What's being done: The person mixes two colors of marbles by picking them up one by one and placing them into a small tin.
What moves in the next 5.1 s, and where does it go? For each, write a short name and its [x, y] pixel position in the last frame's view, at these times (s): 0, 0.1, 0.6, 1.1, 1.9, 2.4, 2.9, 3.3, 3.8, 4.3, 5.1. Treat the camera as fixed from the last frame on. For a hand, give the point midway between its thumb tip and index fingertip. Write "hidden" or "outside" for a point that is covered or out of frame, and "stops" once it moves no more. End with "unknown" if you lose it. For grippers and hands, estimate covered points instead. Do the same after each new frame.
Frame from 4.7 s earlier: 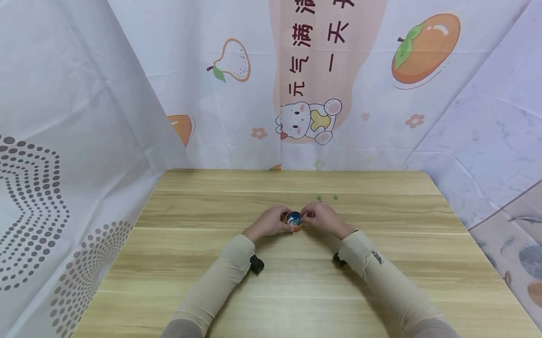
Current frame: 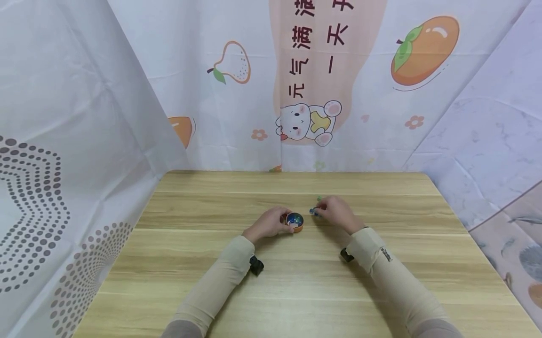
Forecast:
blue glass marble: [316, 210] [314, 210] [309, 211] [307, 211] [301, 218] hidden hidden hidden hidden hidden hidden
right hand: [315, 212] [314, 212] [308, 213] [305, 214] [300, 219] [301, 217] [309, 210] [316, 210] [319, 215] stops

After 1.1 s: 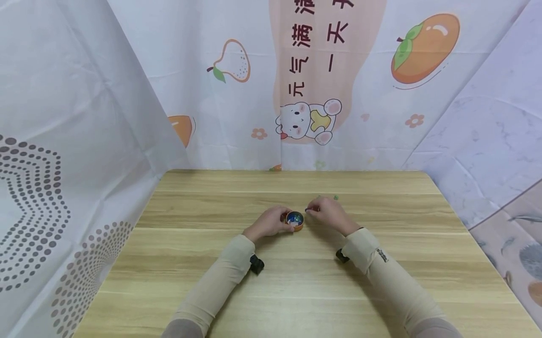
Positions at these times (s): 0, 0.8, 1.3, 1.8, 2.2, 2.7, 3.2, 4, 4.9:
right hand: [305, 213] [300, 217] [301, 216] [309, 209] [316, 209] [320, 214] stops

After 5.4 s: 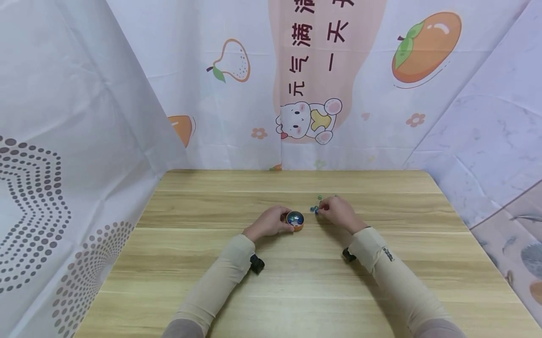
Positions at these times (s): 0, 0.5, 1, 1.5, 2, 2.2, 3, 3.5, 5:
blue-green glass marble: [317, 213] [315, 212] [312, 211] [307, 212] [302, 215] [302, 217] hidden hidden hidden
right hand: [318, 213] [315, 212] [312, 212] [306, 214] [302, 218] [301, 219] [303, 220] [308, 212] [325, 206]

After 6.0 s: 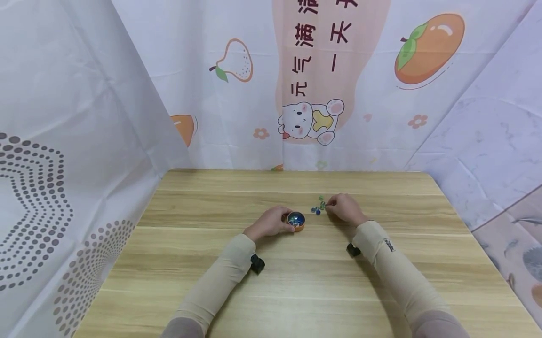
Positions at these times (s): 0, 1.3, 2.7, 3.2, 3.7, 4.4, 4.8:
green glass marble: [326, 207] [321, 201] [310, 207] [306, 211] [303, 215] [302, 217] hidden
right hand: [327, 209] [320, 205] [309, 209] [307, 212] [303, 218] stops

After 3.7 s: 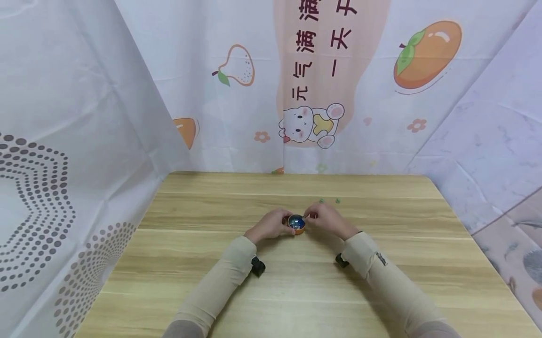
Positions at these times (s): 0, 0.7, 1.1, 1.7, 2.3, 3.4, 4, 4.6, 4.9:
right hand: [304, 221] [303, 223] [304, 221] [312, 208] [319, 206] [323, 212] stops

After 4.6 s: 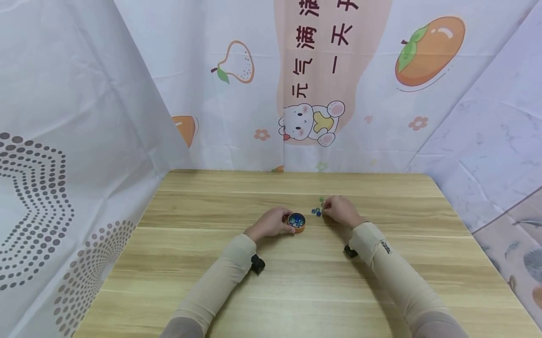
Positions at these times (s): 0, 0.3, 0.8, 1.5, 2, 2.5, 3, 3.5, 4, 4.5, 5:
green glass marble: [323, 209] [323, 209] [321, 208] [318, 208] [315, 208] [309, 210] [305, 213] [303, 217] [302, 219] hidden hidden
right hand: [322, 212] [322, 212] [321, 211] [318, 210] [315, 210] [309, 212] [304, 216] [302, 219] [301, 220] [303, 217] [313, 206]

